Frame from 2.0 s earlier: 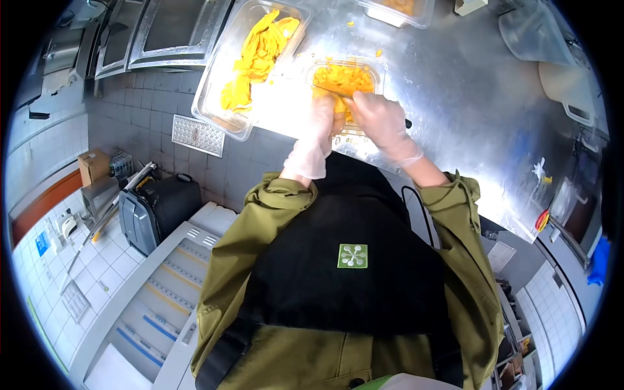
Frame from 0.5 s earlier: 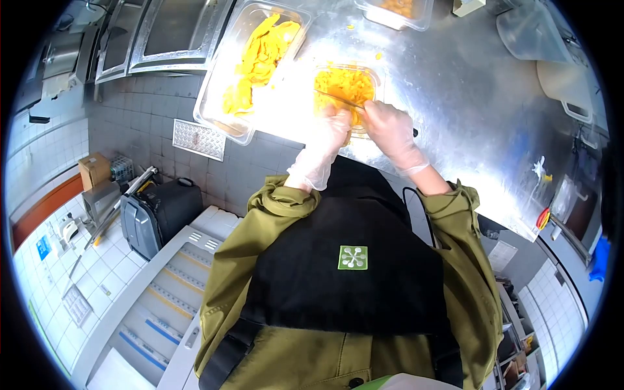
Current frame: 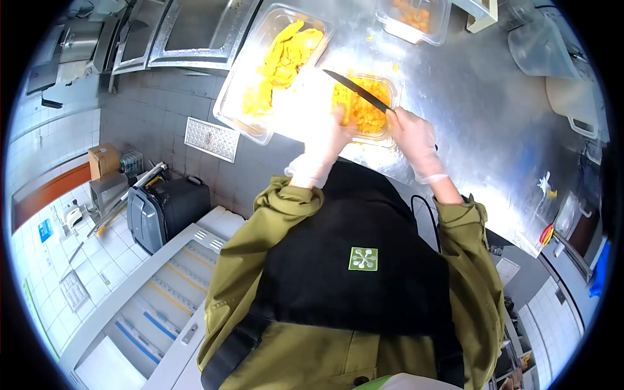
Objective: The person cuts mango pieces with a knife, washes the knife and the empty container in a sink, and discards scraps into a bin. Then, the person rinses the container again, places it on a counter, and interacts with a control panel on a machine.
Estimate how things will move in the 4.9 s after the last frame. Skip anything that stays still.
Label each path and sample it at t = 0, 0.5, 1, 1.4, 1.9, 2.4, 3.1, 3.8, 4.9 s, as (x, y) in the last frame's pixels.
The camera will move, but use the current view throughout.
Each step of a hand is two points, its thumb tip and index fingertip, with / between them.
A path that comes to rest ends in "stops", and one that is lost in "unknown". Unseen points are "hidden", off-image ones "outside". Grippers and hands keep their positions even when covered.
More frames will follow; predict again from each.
black-handled kitchen knife: (376, 102) (396, 124) (407, 118) (364, 130) (349, 135) (352, 138) (385, 130) (392, 136) (364, 128)
small clear container of diced mango: (364, 106) (364, 106) (361, 106) (360, 117) (368, 110) (369, 109) (371, 112) (373, 114) (384, 106)
mango slice with skin: (345, 107) (265, 79) hidden hidden hidden hidden hidden hidden hidden
left hand: (348, 118)/(341, 113) (262, 93)/(257, 96) (327, 99)/(315, 99) (326, 89)/(318, 92) (334, 96)/(329, 103) (335, 94)/(331, 104) (338, 97)/(333, 102) (340, 93)/(337, 96) (349, 111)/(355, 116)
right hand: (390, 113)/(398, 118) (412, 135)/(410, 131) (429, 148)/(423, 119) (368, 140)/(365, 133) (334, 123)/(356, 133) (356, 142)/(365, 145) (395, 133)/(392, 126) (402, 134)/(397, 131) (377, 123)/(374, 120)

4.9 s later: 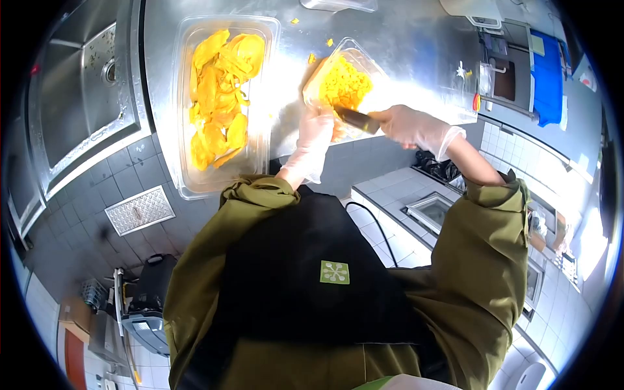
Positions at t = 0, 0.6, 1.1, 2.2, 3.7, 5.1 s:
black-handled kitchen knife: (371, 124) (380, 92) (374, 88) (376, 86) (380, 83) (360, 85)
left hand: (329, 109)/(333, 110) (337, 117)/(341, 123) (337, 120)/(343, 126) (321, 99)/(311, 107) (323, 97)/(318, 101) (324, 93)/(312, 93)
right hand: (388, 117)/(371, 111) (393, 99)/(383, 98) (389, 96)/(369, 89) (394, 94)/(380, 83) (401, 89)/(379, 82) (377, 89)/(370, 85)

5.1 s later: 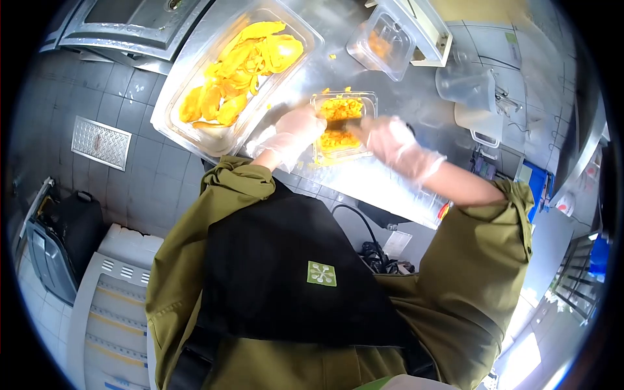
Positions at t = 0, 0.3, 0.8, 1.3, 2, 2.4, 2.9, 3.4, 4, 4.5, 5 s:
black-handled kitchen knife: (357, 124) (365, 106) (357, 110) (358, 115) (367, 135) (378, 126) (372, 136) (377, 146) (393, 147) (323, 114) outside
left hand: (324, 116)/(313, 114) (325, 116)/(314, 115) (322, 115)/(313, 115) (330, 116)/(315, 118) (324, 115)/(311, 115) (325, 114)/(311, 116) (326, 119)/(313, 120) (328, 121)/(315, 123) (326, 122)/(309, 121) (236, 101)/(231, 93) (103, 13)/(107, 30)
right hand: (370, 133)/(365, 128) (376, 123)/(365, 114) (365, 119)/(354, 111) (369, 122)/(354, 111) (383, 147)/(380, 144) (397, 136)/(378, 122) (383, 148)/(384, 147) (383, 158)/(379, 153) (412, 162)/(401, 145) (334, 148)/(320, 132) outside

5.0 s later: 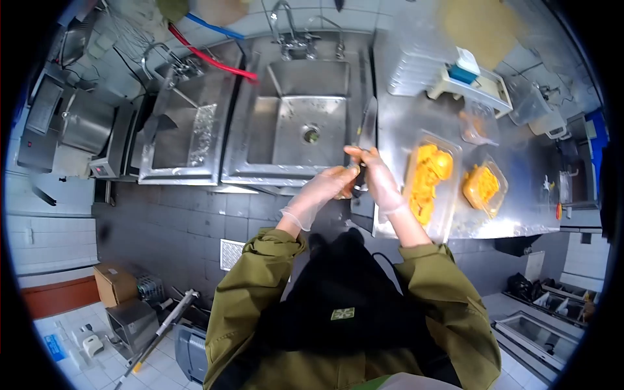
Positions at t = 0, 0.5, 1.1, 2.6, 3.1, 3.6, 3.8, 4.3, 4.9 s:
black-handled kitchen knife: (366, 144) (267, 80) (292, 59) (296, 61) (280, 60) (274, 57) (283, 48) (322, 3) outside
left hand: (356, 170)/(356, 181) (264, 74)/(258, 77) (287, 59)/(286, 59) (290, 56)/(298, 59) (263, 61)/(269, 62) (255, 69)/(262, 69) (261, 69)/(264, 69) (312, 36)/(312, 25) (294, 50)/(299, 47)
right hand: (362, 153)/(353, 153) (313, 46)/(319, 38) (312, 44)/(316, 39) (292, 57)/(301, 58) (287, 44)/(297, 54) (275, 56)/(285, 48) (279, 49)/(292, 46) outside outside

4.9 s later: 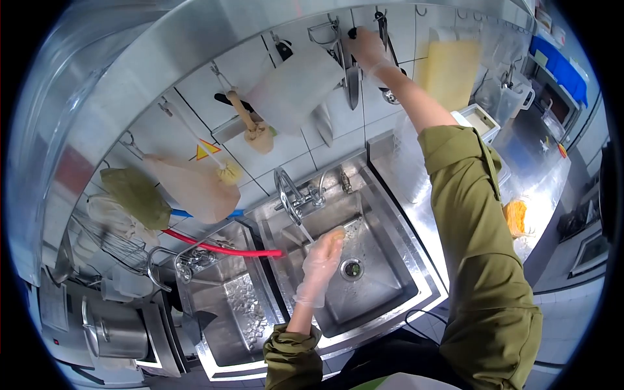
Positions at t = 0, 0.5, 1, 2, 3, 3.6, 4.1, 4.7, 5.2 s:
black-handled kitchen knife: (353, 70) (377, 85) hidden hidden hidden hidden hidden hidden hidden
large clear rectangular tub: (484, 253) (484, 253) (476, 275) outside outside hidden hidden hidden outside
pile of mango peels and pits: (480, 251) (480, 251) (472, 267) outside outside hidden hidden hidden hidden
left hand: (340, 240)/(338, 232) (338, 289)/(328, 283) (361, 318)/(359, 310) unknown
right hand: (344, 38)/(355, 37) (475, 247)/(481, 235) (490, 306)/(493, 308) outside outside unknown

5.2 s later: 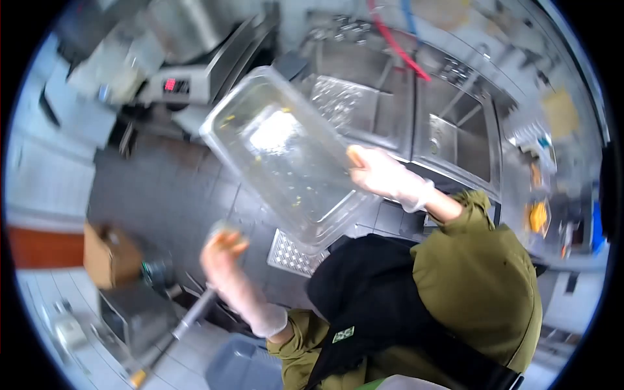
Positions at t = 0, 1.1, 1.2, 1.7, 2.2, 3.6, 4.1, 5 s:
large clear rectangular tub: (291, 158) (462, 124) (462, 123) (424, 106) (444, 132) (441, 129) (449, 111) (436, 148)
left hand: (189, 278)/(192, 263) (439, 107)/(433, 111) (438, 103)/(433, 104) (432, 76)/(427, 72) (419, 105)/(418, 109) (432, 98)/(422, 103) (468, 100)/(458, 103) (461, 85)/(459, 86)
right hand: (314, 207)/(319, 199) (492, 141)/(491, 136) (490, 142)/(489, 137) (434, 137)/(432, 136) (474, 138)/(472, 143) (456, 148)/(455, 148) (450, 146)/(453, 141) (440, 171)/(432, 169)

